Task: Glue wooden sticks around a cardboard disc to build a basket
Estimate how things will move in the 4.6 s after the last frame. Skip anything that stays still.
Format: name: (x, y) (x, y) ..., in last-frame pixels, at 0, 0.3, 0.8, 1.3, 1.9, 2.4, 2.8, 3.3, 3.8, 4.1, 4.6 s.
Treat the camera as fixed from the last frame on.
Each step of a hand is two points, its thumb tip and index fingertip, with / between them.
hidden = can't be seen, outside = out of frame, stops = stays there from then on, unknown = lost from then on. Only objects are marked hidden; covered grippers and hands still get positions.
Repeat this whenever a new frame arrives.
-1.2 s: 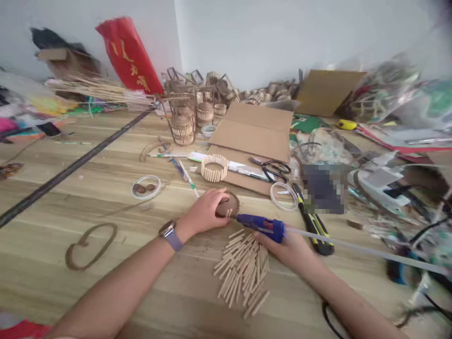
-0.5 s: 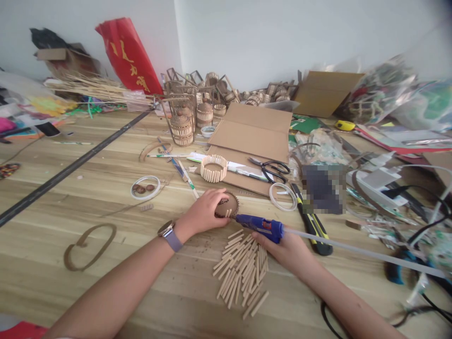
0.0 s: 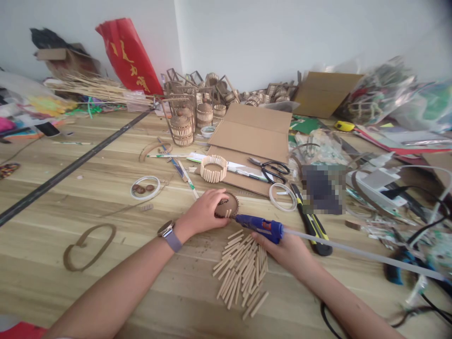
blue hot glue gun: (266, 228) (267, 224) (272, 208) (273, 206) (273, 206) (273, 206) (273, 206) (273, 206) (273, 206) (273, 206) (278, 216)
short wooden stick: (236, 234) (236, 234) (236, 234) (238, 226) (240, 216) (232, 216) stops
right hand: (253, 232)/(248, 228) (255, 227)/(252, 224) (281, 214)/(280, 215) (234, 235)/(233, 241) (244, 216)/(241, 217) (236, 217)/(234, 218) (236, 215)/(233, 216) (236, 216)/(232, 216) (275, 211)/(283, 221) (271, 215)/(280, 222) (265, 225)/(272, 236)

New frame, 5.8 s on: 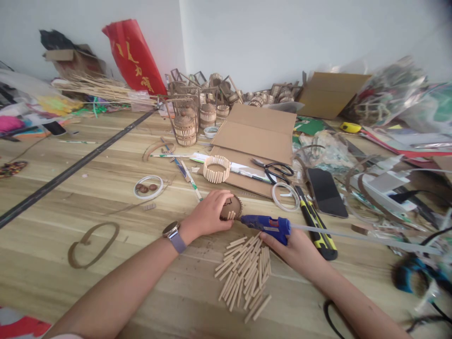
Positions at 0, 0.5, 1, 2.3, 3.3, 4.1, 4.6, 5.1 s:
blue hot glue gun: (272, 226) (272, 226) (277, 220) (275, 205) stops
short wooden stick: (237, 241) (237, 241) (237, 241) hidden (240, 218) (236, 216) stops
right hand: (260, 232)/(257, 232) (261, 233)/(257, 232) (265, 224)/(263, 222) (259, 232)/(252, 236) (245, 215)/(241, 220) (238, 214)/(238, 221) (238, 215)/(238, 221) (254, 206)/(255, 210)

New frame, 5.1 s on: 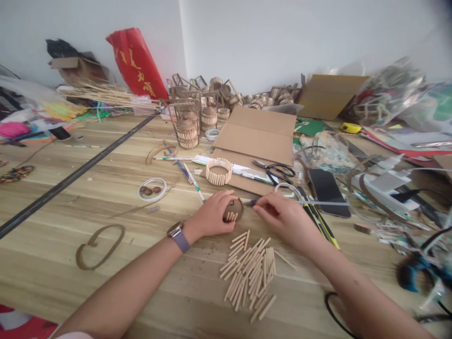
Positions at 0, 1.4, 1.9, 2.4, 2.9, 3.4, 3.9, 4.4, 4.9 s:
blue hot glue gun: (276, 204) (279, 222) (274, 226) (272, 227) (273, 227) (273, 228) (272, 227) (285, 205) (282, 206)
right hand: (257, 207)/(258, 211) (265, 230)/(268, 239) (263, 232)/(256, 229) (262, 233)/(254, 228) (262, 232)/(254, 226) (262, 232)/(253, 227) (262, 234)/(255, 228) (280, 212)/(284, 225) (246, 237)/(243, 243)

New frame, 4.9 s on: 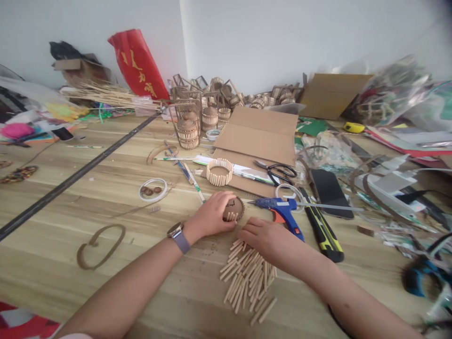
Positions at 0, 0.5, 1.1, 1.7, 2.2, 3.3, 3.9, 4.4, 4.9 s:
blue hot glue gun: (283, 207) (283, 207) (283, 207) (283, 207) (283, 207) (283, 207) (289, 213) (279, 226) (275, 228)
short wooden stick: hidden hidden (248, 218) (241, 222) (240, 221) (237, 221) stops
right hand: (246, 238)/(243, 244) (260, 240)/(240, 238) (250, 219)/(245, 220) (244, 222)/(239, 223) (243, 219)/(239, 222) (280, 215)/(292, 225) (277, 223)/(274, 225) (266, 234)/(258, 226) (263, 235)/(255, 228)

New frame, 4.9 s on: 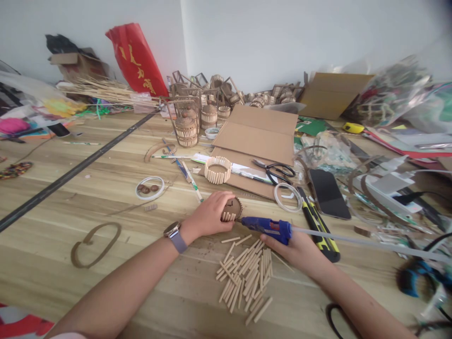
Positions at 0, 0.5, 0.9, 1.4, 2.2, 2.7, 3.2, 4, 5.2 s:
blue hot glue gun: (273, 228) (272, 229) (272, 228) (272, 228) (280, 212) (270, 211) (273, 208) stops
short wooden stick: (230, 239) (230, 239) (230, 239) (230, 239) (230, 239) (230, 239) (233, 230) (238, 217) (236, 218)
right hand: (261, 235)/(253, 228) (259, 235)/(251, 228) (260, 234)/(253, 229) (260, 234)/(253, 228) (268, 217)/(267, 226) (271, 218)/(270, 222) (221, 243)/(220, 247) (244, 217)/(240, 220) (238, 213)/(238, 216)

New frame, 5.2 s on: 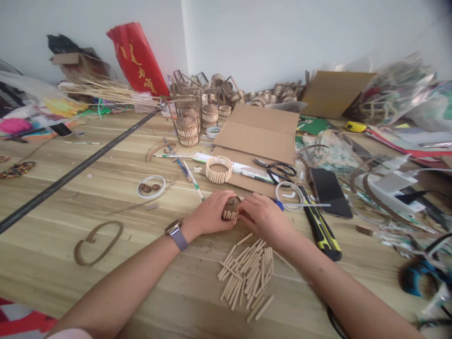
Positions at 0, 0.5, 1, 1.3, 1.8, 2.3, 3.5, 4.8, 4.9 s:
blue hot glue gun: (278, 205) (278, 205) (270, 209) (270, 210) (291, 202) (282, 213) (271, 222) (273, 221) (276, 216)
right hand: (239, 212)/(240, 216) (240, 214)/(240, 217) (275, 210)/(284, 221) (269, 220)/(278, 227) (276, 213)/(282, 220) (268, 223)/(268, 227) (261, 227)/(254, 222) (262, 226)/(256, 223) (264, 221)/(261, 222)

